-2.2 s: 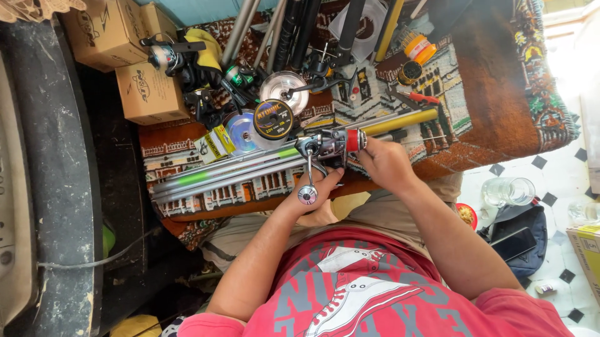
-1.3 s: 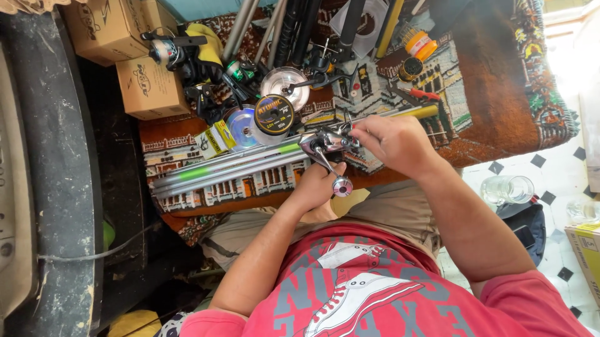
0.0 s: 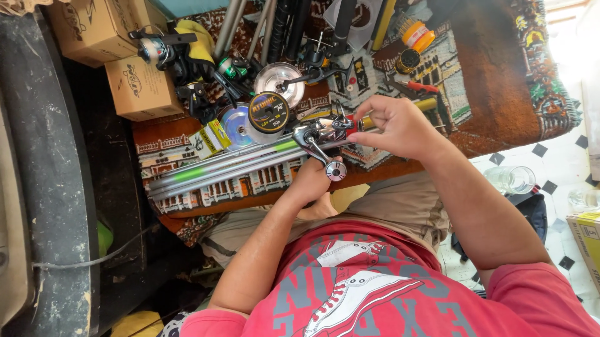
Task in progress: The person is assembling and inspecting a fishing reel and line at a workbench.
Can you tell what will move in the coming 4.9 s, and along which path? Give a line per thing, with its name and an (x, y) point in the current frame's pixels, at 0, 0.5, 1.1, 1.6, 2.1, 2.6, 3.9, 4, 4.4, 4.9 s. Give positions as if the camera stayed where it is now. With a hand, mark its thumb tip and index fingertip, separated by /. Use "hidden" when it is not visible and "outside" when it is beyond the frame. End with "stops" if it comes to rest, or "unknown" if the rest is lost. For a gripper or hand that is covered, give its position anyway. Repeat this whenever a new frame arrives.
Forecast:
silver spinning reel with red line: (328, 131) (326, 131) (326, 134) (322, 137) (310, 130) (309, 127) (314, 131) (316, 130) stops
left hand: (339, 158)/(341, 171) (337, 161)/(339, 172) (338, 166)/(336, 182) (336, 166)/(320, 189) (327, 160)/(313, 181) (329, 158)/(318, 179) stops
right hand: (355, 139)/(357, 125) (349, 114)/(348, 112) (352, 110)/(350, 115) (350, 114)/(352, 118) (339, 132)/(343, 132) (336, 141)/(342, 146) (333, 138)/(335, 137) (332, 137)/(335, 136) (331, 127)/(332, 130) (336, 122)/(340, 123)

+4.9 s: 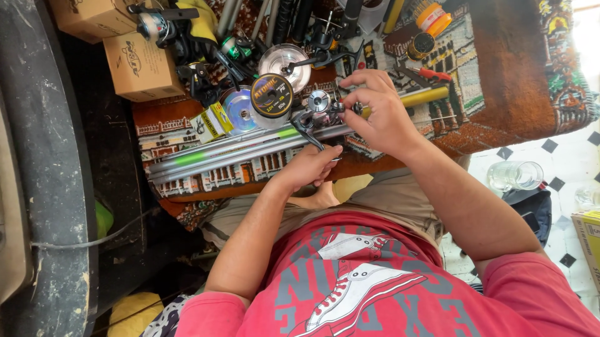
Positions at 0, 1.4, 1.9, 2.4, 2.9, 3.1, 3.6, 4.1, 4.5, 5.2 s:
silver spinning reel with red line: (323, 111) (339, 138) (335, 149) (332, 158) (339, 150) (340, 151) (344, 134) (315, 133) (322, 135) (323, 137)
left hand: (337, 150)/(325, 169) (342, 175)/(339, 183) (337, 145)/(324, 145) (330, 144)/(319, 153) (325, 165)/(320, 153) (310, 171)/(324, 153) (343, 197)/(329, 142) (331, 145)/(314, 131) (342, 152)/(325, 133) (321, 147)/(320, 134)
right hand: (344, 108)/(348, 109) (354, 158)/(357, 122) (346, 165)/(353, 136) (343, 175)/(348, 144) (354, 163)/(355, 139) (357, 162)/(357, 138) (372, 131)/(366, 123) (346, 168)/(342, 139) (343, 167)/(345, 154) (346, 166)/(345, 153)

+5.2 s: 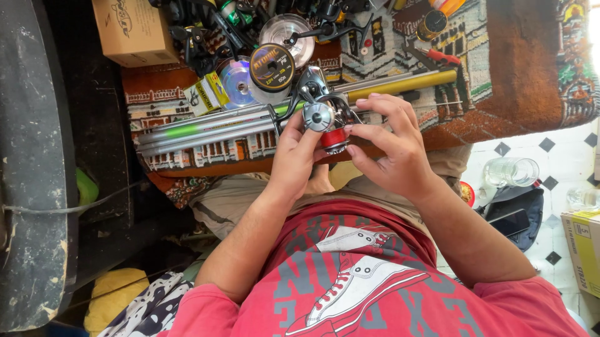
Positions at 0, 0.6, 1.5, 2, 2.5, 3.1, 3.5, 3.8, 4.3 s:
silver spinning reel with red line: (323, 110) (325, 106) (301, 84) (312, 93) (318, 100) (324, 106) (325, 102) (329, 105) (334, 110)
left hand: (321, 123)/(320, 110) (316, 117)/(318, 108) (272, 90)/(310, 94) (287, 103)/(317, 101) (295, 113)/(315, 95) (300, 117)/(318, 99) (310, 112)/(324, 107) (309, 115)/(322, 111) (310, 120)/(326, 98)
right hand: (347, 141)/(347, 127) (358, 144)/(365, 138) (340, 136)/(343, 103) (343, 138)/(338, 112) (352, 133)/(371, 128) (354, 127)/(358, 126) (378, 135)/(380, 137) (360, 135)/(367, 129) (358, 137)/(358, 126)

